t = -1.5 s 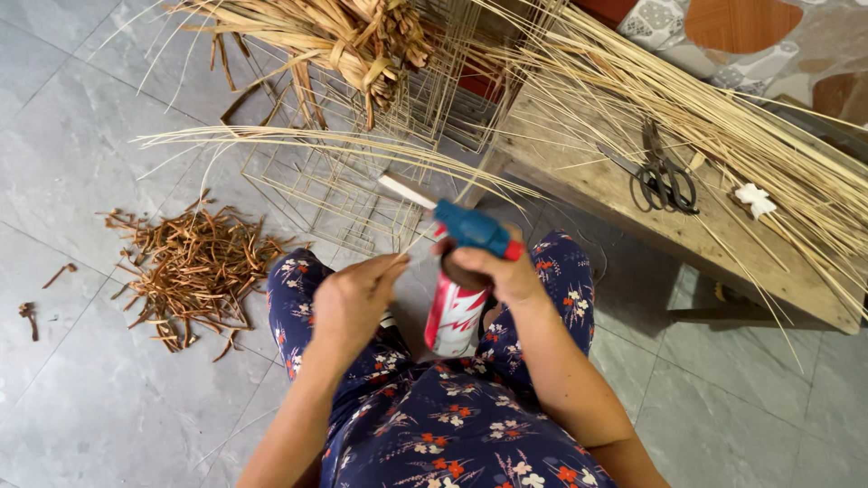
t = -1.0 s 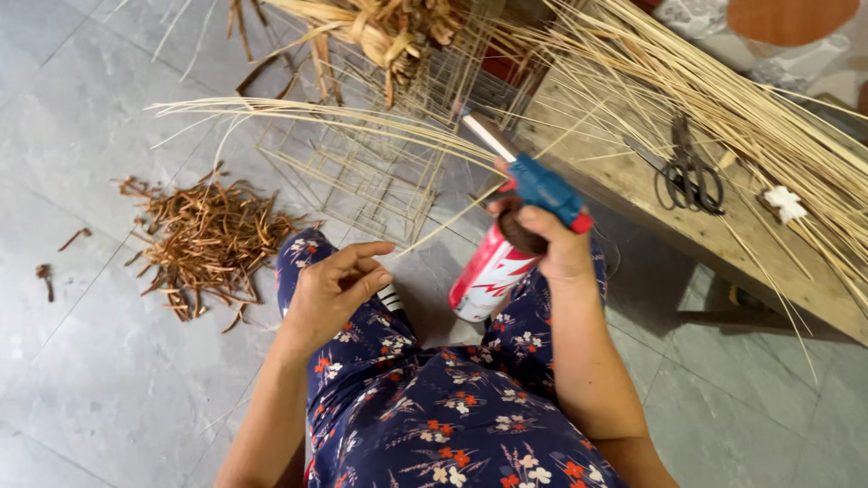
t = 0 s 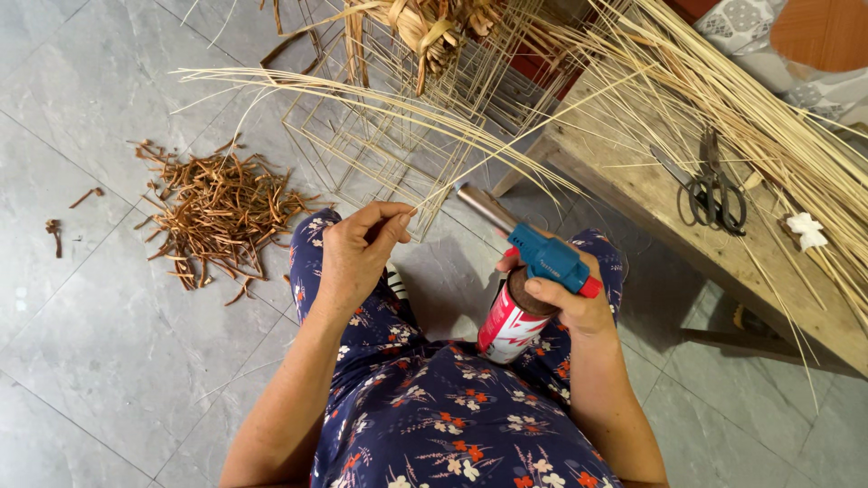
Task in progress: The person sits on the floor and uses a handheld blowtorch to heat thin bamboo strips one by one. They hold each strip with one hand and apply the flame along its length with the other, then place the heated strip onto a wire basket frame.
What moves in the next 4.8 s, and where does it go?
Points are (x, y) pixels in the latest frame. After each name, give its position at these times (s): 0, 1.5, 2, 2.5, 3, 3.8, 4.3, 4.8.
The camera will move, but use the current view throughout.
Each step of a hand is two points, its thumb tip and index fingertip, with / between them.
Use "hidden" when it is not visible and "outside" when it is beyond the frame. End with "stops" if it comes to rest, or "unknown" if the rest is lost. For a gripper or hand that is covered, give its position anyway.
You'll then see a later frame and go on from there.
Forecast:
blue blowtorch with red and white gas canister: (533, 286) (546, 287) (538, 293) (579, 258) (574, 265) (562, 236) (536, 254) (553, 275)
thin bamboo strip: (422, 202) (432, 210) (428, 208) (435, 212) (422, 207) (437, 230) (469, 208) (355, 132)
left hand: (403, 219)/(409, 208) (421, 221)/(424, 212) (417, 218)/(420, 209) (414, 225)/(419, 216) (401, 223)/(405, 216) (402, 244)/(406, 234) (479, 247)/(480, 230) (385, 162)/(386, 129)
right hand: (533, 288)/(520, 235) (553, 286)/(541, 238) (544, 296)/(528, 247) (602, 255)/(588, 202) (588, 258)/(579, 213) (574, 231)/(565, 185) (551, 242)/(532, 205) (573, 269)/(550, 222)

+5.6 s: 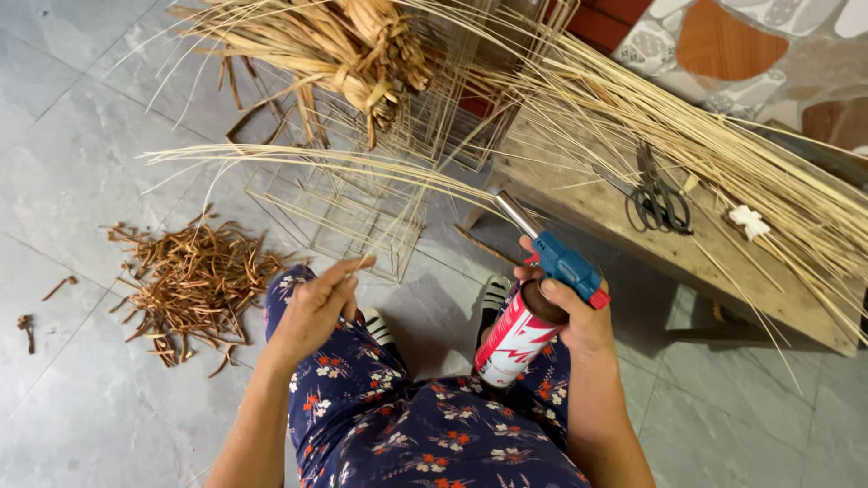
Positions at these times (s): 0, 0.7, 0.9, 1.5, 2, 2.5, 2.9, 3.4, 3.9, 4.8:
blue blowtorch with red and white gas canister: (541, 294) (530, 275) (528, 251) (539, 232) (517, 264) (487, 323) (524, 302) (532, 295) (534, 306) (527, 299)
thin bamboo strip: (364, 258) (340, 298) (340, 301) (345, 302) (339, 306) (344, 305) (318, 304) hidden hidden hidden
left hand: (352, 280)/(368, 261) (309, 333)/(324, 315) (302, 338)/(319, 321) (298, 347)/(317, 327) (298, 342)/(315, 325) (311, 335)/(331, 316) (274, 344)/(288, 331) (112, 210)/(135, 198) outside (473, 18)/(467, 12)
right hand: (547, 288)/(542, 246) (534, 256)/(530, 231) (535, 228)/(531, 208) (551, 208)/(547, 194) (524, 247)/(515, 222) (486, 320)/(467, 287) (533, 293)/(517, 258) (544, 279)/(527, 248) (542, 290)/(518, 272) (537, 284)/(518, 262)

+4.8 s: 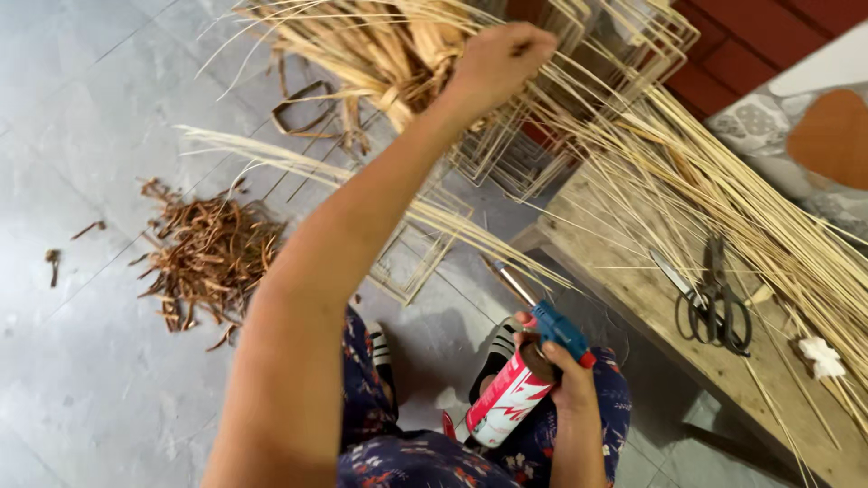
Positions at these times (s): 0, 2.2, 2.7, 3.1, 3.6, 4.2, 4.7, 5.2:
blue blowtorch with red and white gas canister: (534, 359) (535, 349) (574, 364) (562, 360) (548, 360) (527, 333) (504, 350) (518, 370)
thin bamboo strip: hidden (488, 30) (407, 260) (399, 276) (390, 301) (379, 360) (390, 385) (392, 413)
left hand: (548, 51)/(543, 42) (497, 24)/(483, 23) (407, 255)/(412, 255) (406, 275)/(415, 271) (402, 291)/(409, 288) (409, 346)/(415, 342) (423, 322)/(433, 297) (402, 235)/(418, 247)
right hand: (548, 347)/(534, 316) (550, 337)/(541, 304) (597, 363)/(588, 319) (571, 352)/(573, 310) (558, 356)/(557, 310) (550, 324)/(533, 271) (511, 349)/(501, 302) (527, 378)/(516, 318)

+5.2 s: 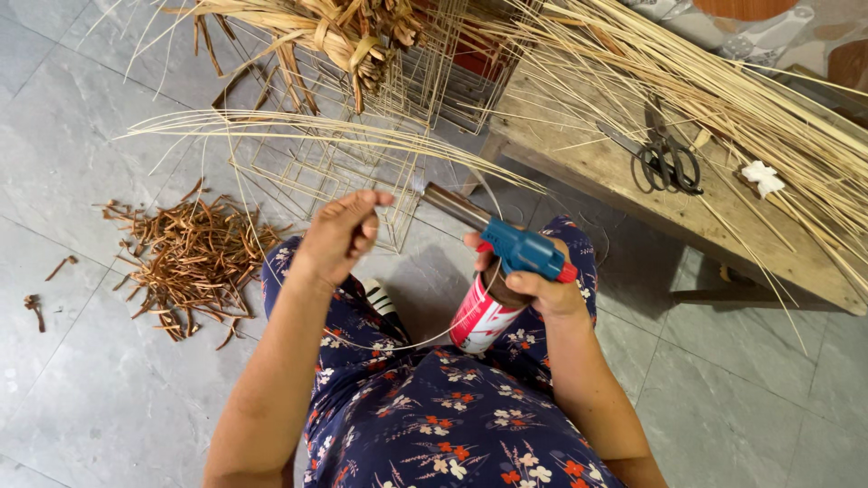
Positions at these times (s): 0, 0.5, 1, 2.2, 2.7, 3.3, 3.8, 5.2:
blue blowtorch with red and white gas canister: (503, 279) (522, 298) (497, 284) (508, 268) (521, 291) (524, 262) (553, 236) (540, 265)
thin bamboo strip: (400, 348) (396, 352) (384, 344) (385, 289) (354, 262) (367, 267) stops
left hand: (368, 193)/(386, 201) (229, 143)/(242, 144) (423, 282)/(432, 239) (436, 271)/(446, 264) (367, 244)/(377, 229) (377, 264)/(388, 248) (380, 274)/(392, 258) (393, 261)/(404, 248)
right hand: (512, 283)/(490, 236) (542, 309)/(515, 257) (500, 288)/(488, 239) (513, 268)/(505, 224) (526, 291)/(514, 238) (529, 257)/(520, 218) (566, 220)/(560, 183) (549, 259)/(540, 215)

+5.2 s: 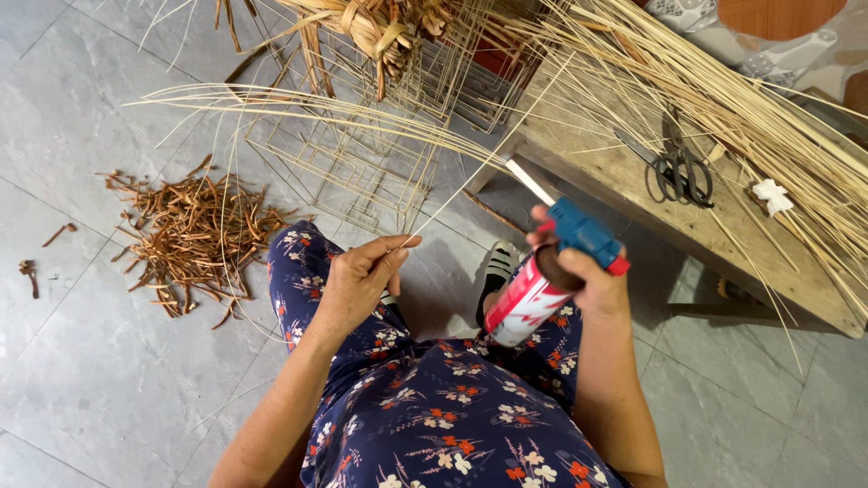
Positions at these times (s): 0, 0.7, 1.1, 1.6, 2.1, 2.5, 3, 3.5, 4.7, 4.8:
blue blowtorch with red and white gas canister: (553, 266) (545, 238) (549, 257) (541, 258) (533, 263) (514, 276) (535, 243) (514, 282) (491, 267) (491, 258)
thin bamboo strip: (382, 260) (399, 269) (387, 253) (390, 251) (391, 252) (405, 261) (380, 262) (383, 246) (407, 258) (410, 257)
left hand: (406, 252)/(417, 239) (427, 262)/(436, 243) (401, 241)/(407, 233) (407, 239)/(411, 233) (408, 240)/(412, 234) (433, 245)/(440, 239) (385, 255)/(391, 247) (387, 238)/(391, 232) (426, 244)/(428, 237) (424, 247)/(427, 239)
right hand: (564, 260)/(556, 215) (556, 232)/(543, 193) (557, 245)/(545, 210) (548, 238)/(542, 209) (538, 244)/(529, 216) (524, 263)/(505, 225) (541, 232)/(532, 190) (517, 272)/(503, 238) (499, 255)/(481, 221) (496, 246)/(483, 208)

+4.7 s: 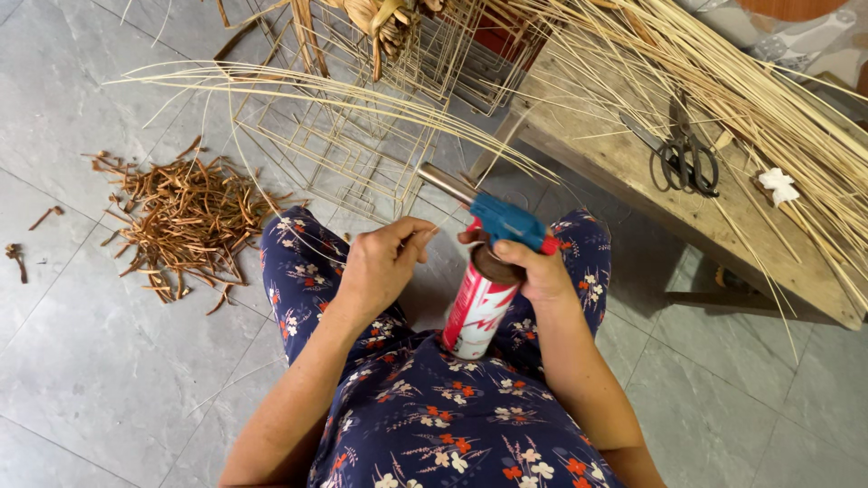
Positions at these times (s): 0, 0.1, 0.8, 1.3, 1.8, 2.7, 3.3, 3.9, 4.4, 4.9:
blue blowtorch with red and white gas canister: (494, 260) (494, 251) (504, 287) (515, 251) (516, 244) (493, 277) (497, 261) (505, 236) (480, 236) (508, 216)
thin bamboo strip: (407, 249) (410, 248) (380, 228) (376, 231) (385, 237) (375, 226) (379, 225) (379, 230) (407, 244) (370, 235)
left hand: (427, 235)/(429, 228) (425, 238)/(428, 230) (373, 235)/(376, 229) (369, 240)/(373, 233) (380, 245)/(386, 236) (369, 232)/(373, 226) (371, 234)/(373, 229) (370, 240)/(376, 233) (397, 251)/(403, 241) (365, 236)/(368, 232)
right hand: (502, 248)/(484, 212) (499, 239)/(486, 199) (505, 286)/(485, 235) (519, 237)/(510, 202) (528, 231)/(508, 192) (496, 271)/(476, 235) (502, 247)/(484, 209) (511, 217)/(498, 184) (481, 224)/(465, 184) (516, 202)/(501, 161)

